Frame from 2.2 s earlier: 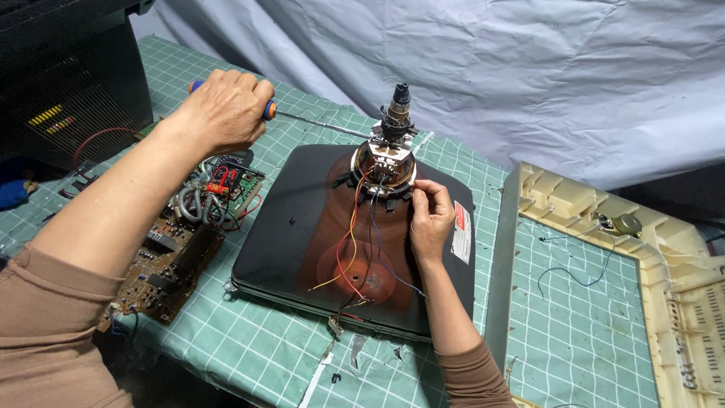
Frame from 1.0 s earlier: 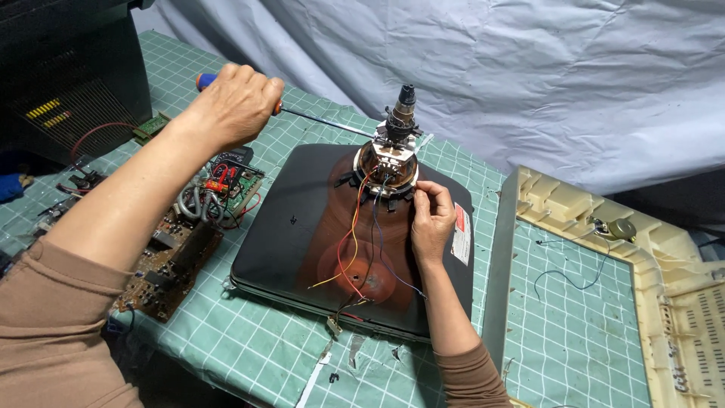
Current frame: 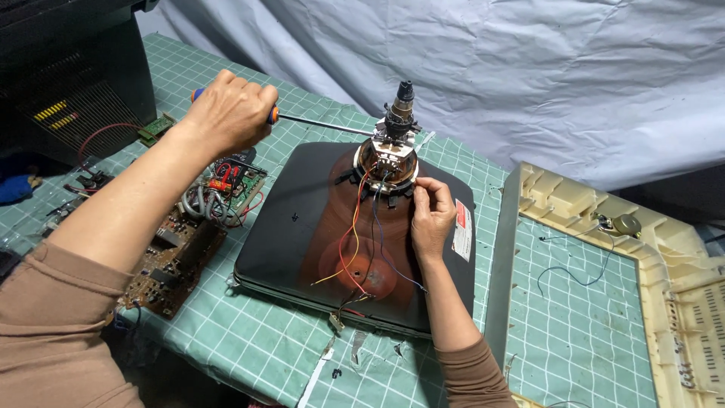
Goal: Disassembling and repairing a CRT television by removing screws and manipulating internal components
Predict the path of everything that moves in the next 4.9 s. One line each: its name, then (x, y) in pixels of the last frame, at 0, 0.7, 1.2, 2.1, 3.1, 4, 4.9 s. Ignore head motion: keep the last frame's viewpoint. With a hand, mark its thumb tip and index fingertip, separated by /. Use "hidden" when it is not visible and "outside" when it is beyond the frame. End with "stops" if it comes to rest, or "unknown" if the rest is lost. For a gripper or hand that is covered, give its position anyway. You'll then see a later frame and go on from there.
blue and orange screwdriver: (279, 116) (277, 120) (277, 117) (260, 224) (434, 334) (457, 368) (446, 355)
left hand: (266, 119)/(259, 104) (271, 126)/(258, 110) (255, 98)/(255, 108) (281, 237)/(282, 242) (231, 262)/(232, 260) (233, 270)/(238, 284) (346, 384)/(356, 396)
right hand: (420, 186)/(418, 180) (420, 186)/(418, 180) (421, 187)/(418, 182) (424, 202)/(425, 195) (407, 364)/(415, 359) (430, 407)/(435, 400) (423, 395)/(427, 384)

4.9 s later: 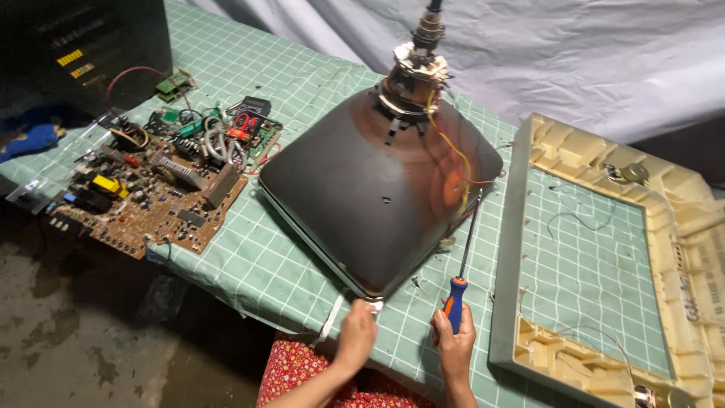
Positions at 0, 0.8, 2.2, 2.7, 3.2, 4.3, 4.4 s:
blue and orange screwdriver: (460, 277) (450, 284) (499, 145) (492, 132) (501, 121) (513, 101) (514, 98)
left hand: (365, 309)/(375, 320) (256, 191)/(260, 193) (309, 277)/(307, 291) stops
right hand: (439, 311)/(442, 304) (420, 311)/(427, 312) (506, 186)/(524, 164) (500, 170)/(515, 147) (527, 170)/(543, 141) (536, 134)/(570, 115) (540, 132)/(576, 111)

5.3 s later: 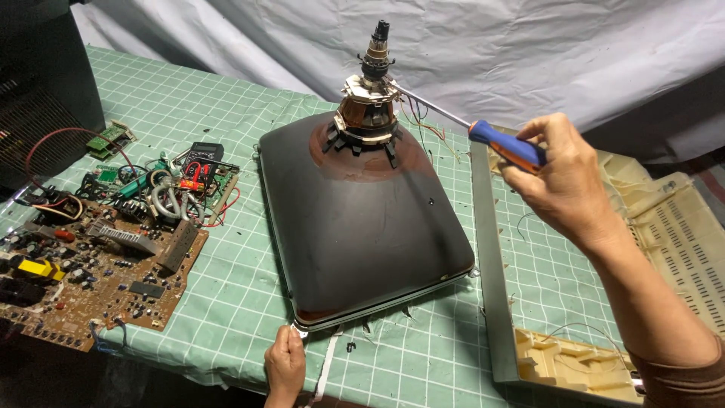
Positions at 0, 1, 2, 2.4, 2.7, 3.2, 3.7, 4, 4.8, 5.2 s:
right hand: (515, 167)/(527, 136) (509, 146)/(529, 132) (501, 182)/(516, 143) (496, 158)/(515, 150) (510, 166)/(526, 139) (492, 171)/(508, 146) (514, 146)/(501, 144) (499, 161)/(510, 142) (502, 147)/(512, 142) (495, 162)/(510, 146)

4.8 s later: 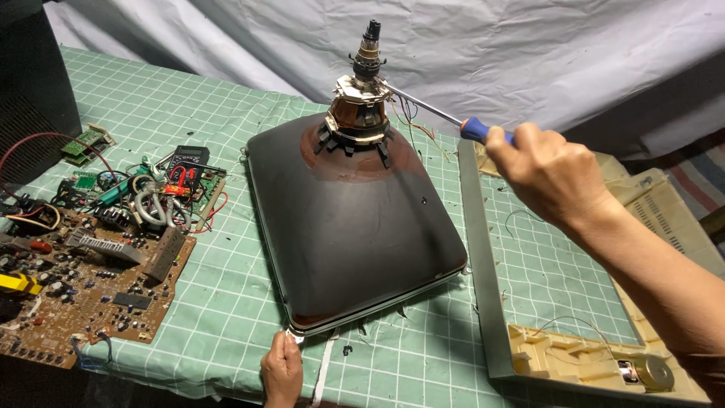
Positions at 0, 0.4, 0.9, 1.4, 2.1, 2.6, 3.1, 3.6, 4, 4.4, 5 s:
blue and orange screwdriver: (464, 126) (464, 130) (464, 132) (465, 131) (463, 122) (465, 125) (468, 126) (465, 134) (475, 160) (561, 247) (582, 320)
black CRT picture tube: (353, 205) (354, 206) (355, 205) (354, 206) (354, 206) (354, 207) (355, 207) (355, 205) (353, 205) (346, 201) (331, 210)
left hand: (289, 339)/(289, 352) (289, 338)/(291, 349) (290, 338)/(292, 351) (289, 338)/(291, 352) (288, 339)/(291, 350) (289, 340)/(291, 351) (289, 340)/(290, 349) (289, 339)/(289, 350) (286, 337)/(292, 350) (245, 322)/(255, 335) (226, 318)/(243, 321)
right hand: (494, 145)/(504, 140) (488, 160)/(501, 144) (486, 163)/(496, 149) (488, 159)/(500, 146) (494, 136)/(502, 130) (490, 145)/(504, 141) (505, 153)/(513, 134) (478, 160)/(490, 139) (488, 193)/(494, 170) (571, 281)/(582, 259) (586, 351)/(593, 342)

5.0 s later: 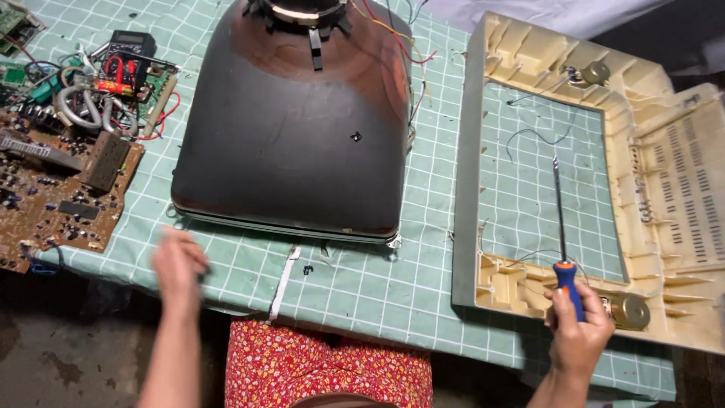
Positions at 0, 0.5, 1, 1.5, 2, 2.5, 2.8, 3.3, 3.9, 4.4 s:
blue and orange screwdriver: (564, 258) (547, 256) (545, 258) (542, 259) (541, 260) (544, 278) (479, 221) (458, 193) (453, 199) (440, 215)
black CRT picture tube: (297, 119) (295, 121) (295, 118) (290, 117) (290, 112) (301, 106) (302, 102) (305, 92) stops
left hand: (177, 234)/(198, 237) (395, 247)/(401, 256) (396, 241)/(409, 253) (343, 268)/(350, 280) (233, 264)/(238, 279) (192, 236)/(200, 251) (168, 217)/(178, 229) (160, 196)/(170, 204) (156, 195)/(168, 212) (154, 197)/(169, 210)
right hand: (559, 290)/(570, 281) (537, 285)/(548, 278) (535, 286)/(546, 279) (531, 287)/(545, 281) (532, 288)/(545, 282) (497, 282)/(513, 282) (443, 235)/(457, 221) (430, 212)/(442, 205) (429, 221)/(438, 220) (428, 240)/(448, 220)

